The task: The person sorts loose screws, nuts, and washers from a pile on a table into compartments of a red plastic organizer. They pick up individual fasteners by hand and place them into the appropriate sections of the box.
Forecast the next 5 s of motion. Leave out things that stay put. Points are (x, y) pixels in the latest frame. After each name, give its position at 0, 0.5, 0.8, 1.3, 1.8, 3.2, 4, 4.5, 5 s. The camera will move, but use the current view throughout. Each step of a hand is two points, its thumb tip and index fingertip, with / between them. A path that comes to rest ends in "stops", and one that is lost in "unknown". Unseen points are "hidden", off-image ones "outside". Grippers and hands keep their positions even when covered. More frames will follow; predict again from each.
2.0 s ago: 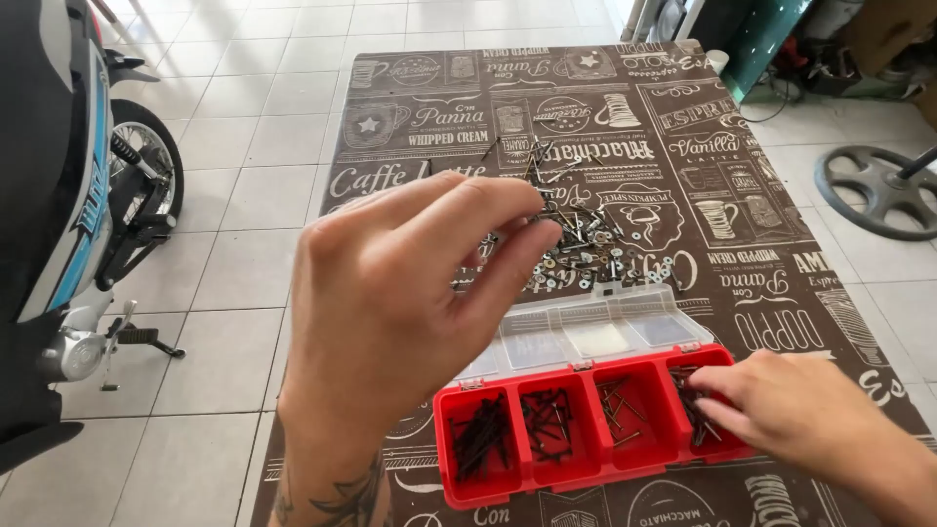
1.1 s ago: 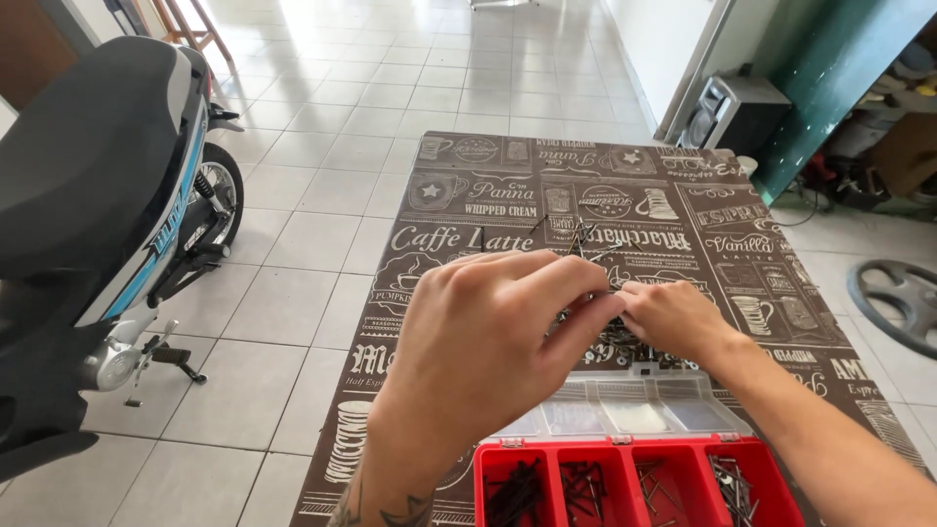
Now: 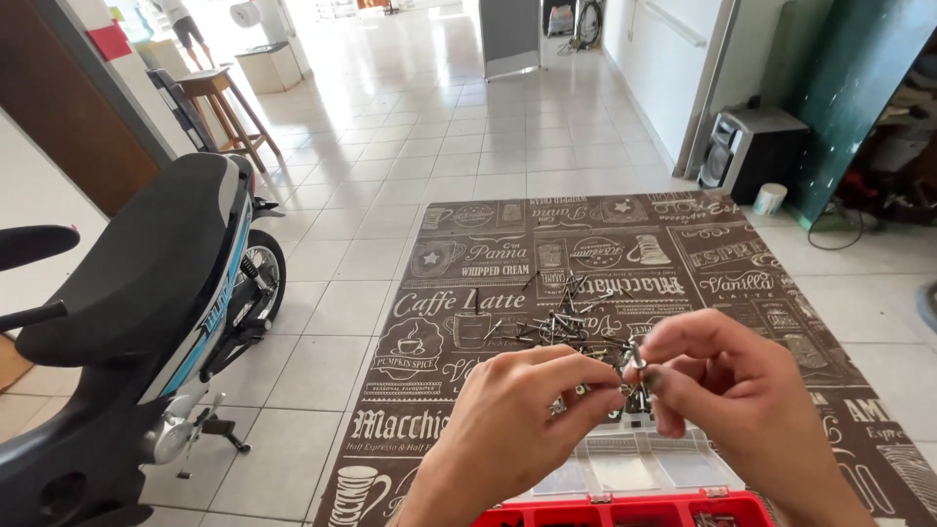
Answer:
long silver screw: (635, 356) (646, 373) (642, 372) (618, 364) (636, 399) hidden hidden hidden hidden
left hand: (620, 396)/(618, 387) (609, 386)/(607, 391) (611, 397)/(607, 390) (587, 370)/(583, 378) (609, 406)/(608, 408) (533, 372)/(521, 384) (595, 384)/(582, 395) (616, 390)/(613, 391) (607, 381)/(611, 378)
right hand: (647, 376)/(646, 359) (642, 377)/(653, 372) (633, 382)/(646, 372) (641, 372)/(647, 372) (658, 402)/(653, 388) (604, 350)/(612, 355) (662, 364)/(637, 331) (655, 382)/(650, 376) (648, 399)/(650, 390)

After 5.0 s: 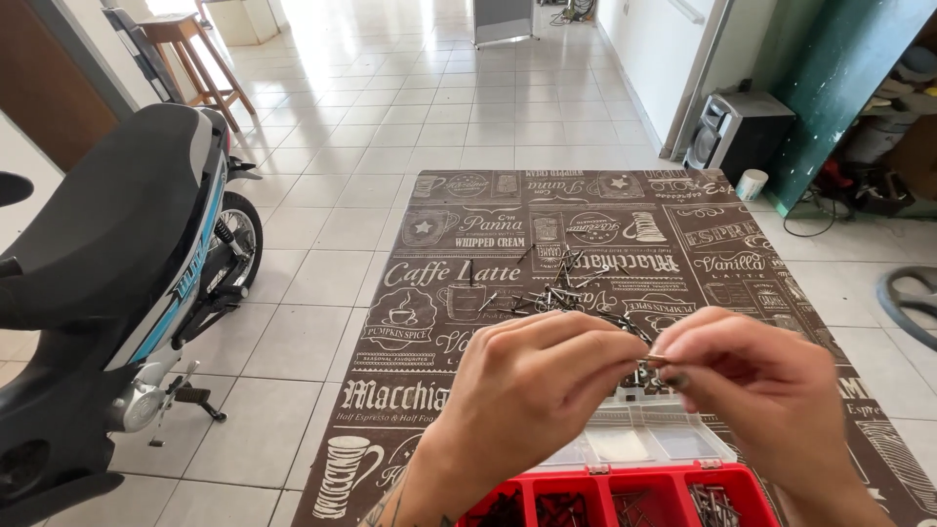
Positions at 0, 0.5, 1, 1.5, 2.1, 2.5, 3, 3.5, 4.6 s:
brass screw: (654, 360) (657, 385) hidden hidden hidden hidden hidden hidden hidden
left hand: (635, 355)/(641, 352) (652, 408)/(652, 386) (603, 372)/(602, 367) (576, 345)/(568, 350) (587, 325)/(580, 327) (614, 351)/(618, 342) (622, 355)/(640, 346) (605, 378)/(620, 380) (566, 328)/(558, 328)
right hand: (666, 375)/(668, 365) (679, 384)/(680, 381) (645, 413)/(632, 399) (641, 349)/(625, 331) (629, 333)/(627, 337) (625, 349)/(622, 348) (616, 348)/(593, 350) (628, 363)/(613, 364) (605, 362)/(600, 358)

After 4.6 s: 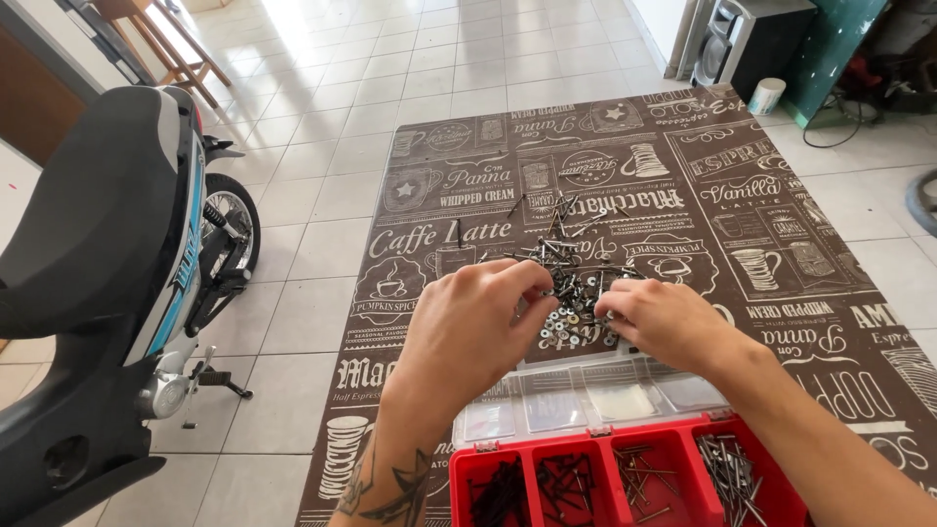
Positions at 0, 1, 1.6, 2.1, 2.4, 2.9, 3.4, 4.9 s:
brass screw: hidden hidden hidden hidden (624, 319) (629, 315) (637, 310) (668, 460)
left hand: (553, 299)/(546, 298) (549, 304)/(540, 302) (556, 309)/(544, 304) (559, 311)/(548, 304) (590, 319)/(592, 303) (633, 335)/(653, 321) (625, 313)/(627, 303) (554, 272)/(554, 269)
right hand: (607, 321)/(602, 316) (660, 299)/(644, 312) (640, 314)/(650, 314) (649, 309)/(663, 318) (625, 315)/(619, 325) (631, 316)/(609, 318) (656, 304)/(649, 308) (671, 448)/(716, 447)

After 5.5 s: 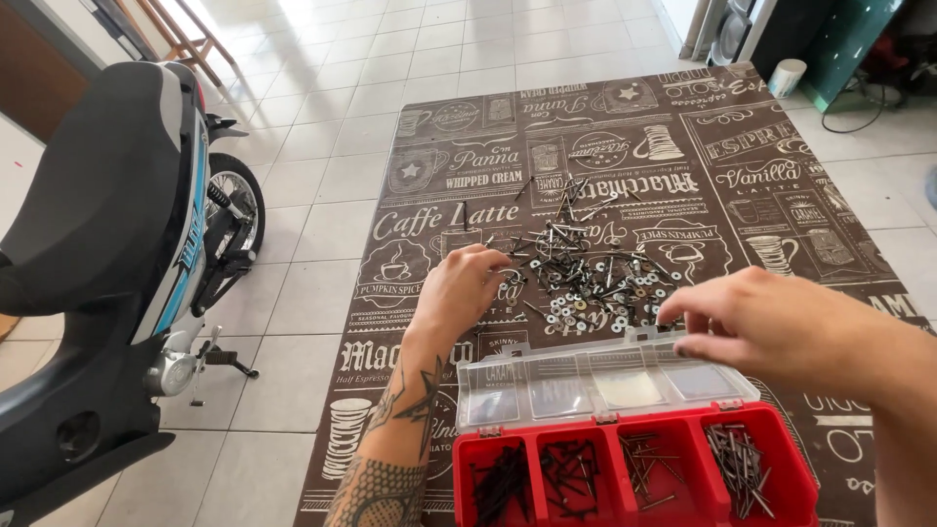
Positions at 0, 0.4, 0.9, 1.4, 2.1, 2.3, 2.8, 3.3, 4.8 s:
silver screw: hidden (487, 246) (603, 285) (655, 317) (664, 304) (666, 302) (662, 305) (727, 407) hidden
left hand: (505, 278)/(508, 265) (490, 273)/(492, 276) (589, 287)/(589, 285) (657, 320)/(665, 303) (650, 320)/(659, 306) (652, 315)/(657, 301) (654, 316)/(657, 301) (642, 332)/(634, 319) (746, 511)/(718, 439)
right hand: (678, 350)/(665, 326) (681, 333)/(671, 307) (644, 306)/(624, 274) (644, 314)/(635, 308) (670, 306)/(669, 299) (674, 309)/(679, 303) (678, 303)/(680, 310) (739, 411)/(761, 431) (655, 273)/(640, 252)

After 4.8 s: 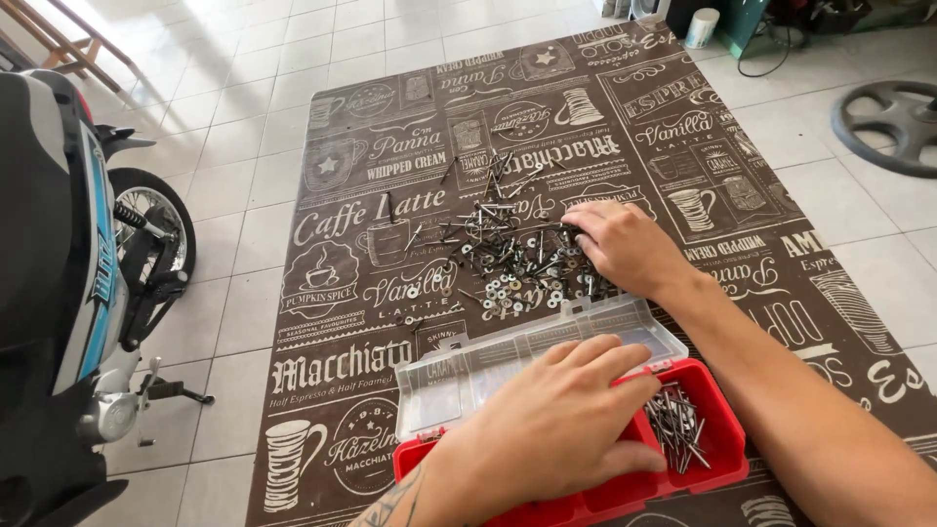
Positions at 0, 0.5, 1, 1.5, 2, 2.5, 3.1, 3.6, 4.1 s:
silver screw: hidden hidden hidden hidden (618, 320) (580, 381) hidden hidden hidden
left hand: (666, 468)/(640, 400) (740, 512)/(674, 394) (533, 344)/(531, 307) (463, 308)/(465, 309) (545, 392)/(549, 368) (552, 394)/(559, 392) (568, 389)/(579, 377) (561, 404)/(573, 395) (562, 402)/(572, 392)
right hand: (580, 239)/(564, 219) (578, 231)/(562, 217) (567, 239)/(555, 226) (583, 227)/(569, 215) (620, 341)/(595, 303) (598, 385)/(597, 375) (617, 360)/(583, 318) (592, 369)/(568, 363) (587, 387)/(573, 377)

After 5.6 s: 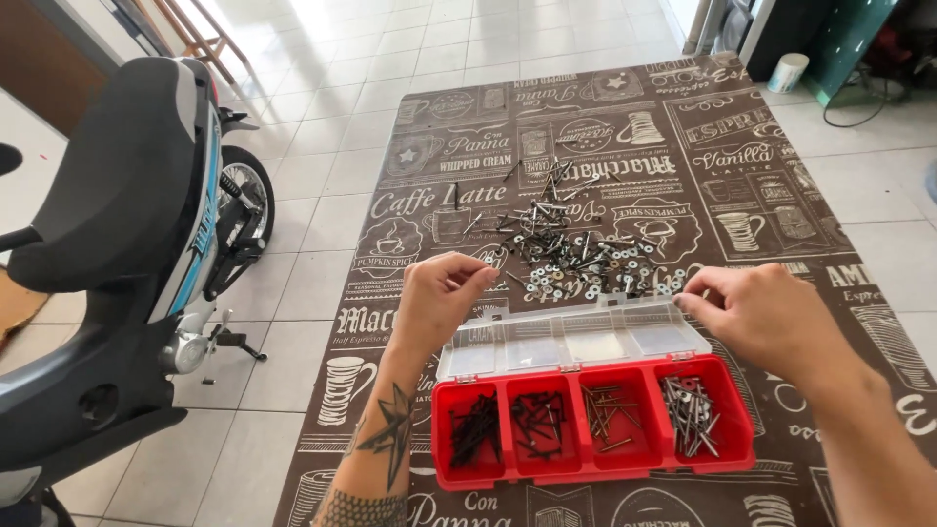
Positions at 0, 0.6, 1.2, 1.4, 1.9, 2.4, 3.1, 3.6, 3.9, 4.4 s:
long brass screw: hidden hidden (612, 226) (551, 237) (556, 298) (574, 317) (598, 343) (619, 402) hidden hidden
left hand: (496, 275)/(496, 275) (613, 244)/(628, 244) (603, 236)/(610, 224) (549, 247)/(552, 231) (562, 312)/(561, 294) (596, 356)/(600, 342) (589, 347)/(591, 337) (445, 252)/(445, 245) (455, 289)/(457, 284) (472, 278)/(467, 280)
right hand: (681, 304)/(690, 312) (677, 293)/(677, 290) (666, 306)/(663, 287) (659, 313)/(655, 289) (623, 355)/(614, 320) (597, 359)/(606, 363) (613, 339)/(599, 342) (635, 394)/(632, 406) (639, 363)/(635, 370) (652, 323)/(657, 335)

